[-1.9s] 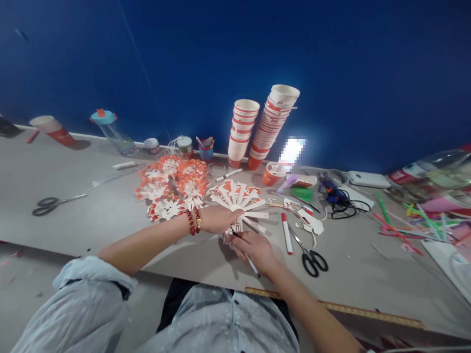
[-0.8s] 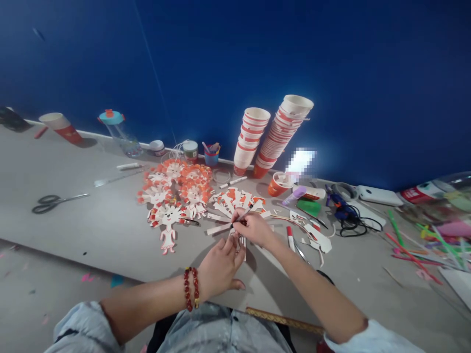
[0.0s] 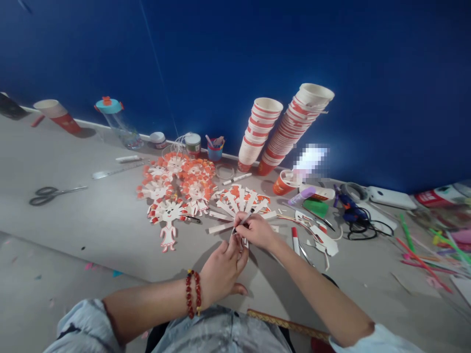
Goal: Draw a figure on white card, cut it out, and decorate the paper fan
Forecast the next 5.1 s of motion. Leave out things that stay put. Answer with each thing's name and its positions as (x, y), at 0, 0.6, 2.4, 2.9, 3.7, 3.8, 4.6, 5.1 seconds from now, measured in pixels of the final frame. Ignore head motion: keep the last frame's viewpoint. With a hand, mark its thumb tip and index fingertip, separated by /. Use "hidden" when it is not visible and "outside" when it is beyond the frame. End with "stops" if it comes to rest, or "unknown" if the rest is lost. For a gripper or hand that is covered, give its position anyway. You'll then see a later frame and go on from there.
black and white marker pen: (242, 221) (242, 221) (259, 250) (252, 252) (251, 249) stops
right hand: (240, 228)/(237, 230) (239, 228)/(236, 230) (247, 247)/(245, 250) (242, 248)/(240, 250) stops

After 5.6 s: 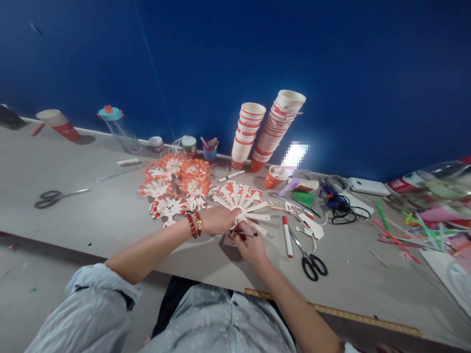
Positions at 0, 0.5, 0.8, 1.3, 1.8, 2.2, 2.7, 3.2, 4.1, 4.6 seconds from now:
black and white marker pen: (245, 232) (254, 230) stops
left hand: (234, 223)/(238, 216) (231, 225)/(237, 220) (226, 231)/(233, 227) (225, 232)/(237, 224) (227, 233)/(237, 226) (226, 233)/(236, 227) (227, 233)/(235, 228) (226, 233)/(236, 227) (225, 231)/(235, 227) (223, 230)/(235, 224)

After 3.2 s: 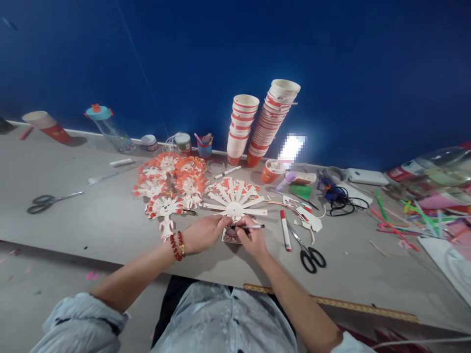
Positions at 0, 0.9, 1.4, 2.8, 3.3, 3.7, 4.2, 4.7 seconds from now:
left hand: (223, 230)/(233, 224) (221, 229)/(232, 223) (219, 228)/(232, 221) (220, 234)/(230, 233) stops

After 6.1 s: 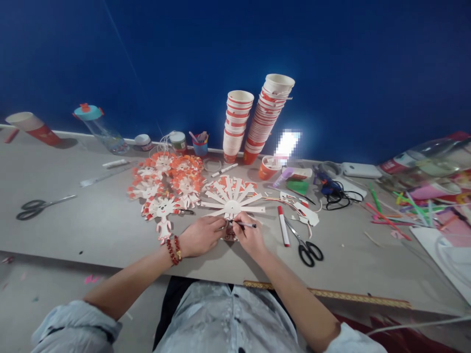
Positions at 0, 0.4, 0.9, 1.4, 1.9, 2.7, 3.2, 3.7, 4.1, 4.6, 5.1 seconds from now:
black and white marker pen: (244, 225) (242, 224) (245, 222) (260, 222) (248, 226) (245, 227) stops
left hand: (221, 239)/(226, 234) (221, 238)/(226, 234) (220, 238)/(227, 233) (222, 237)/(233, 230) (220, 238)/(231, 236) (220, 237)/(230, 235) (220, 238)/(230, 235) (219, 233)/(230, 232) (214, 228)/(229, 224) stops
right hand: (236, 221)/(234, 224) (235, 222)/(233, 224) (236, 222)/(235, 226) (246, 216)/(246, 217) (238, 225)/(236, 227) (235, 226)/(233, 228) stops

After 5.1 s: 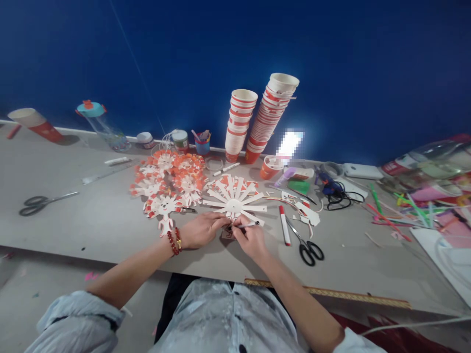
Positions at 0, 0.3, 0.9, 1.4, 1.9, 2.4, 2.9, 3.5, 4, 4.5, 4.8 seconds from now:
left hand: (219, 226)/(231, 223) (220, 227)/(231, 223) (221, 233)/(234, 230) (223, 234)/(235, 232) stops

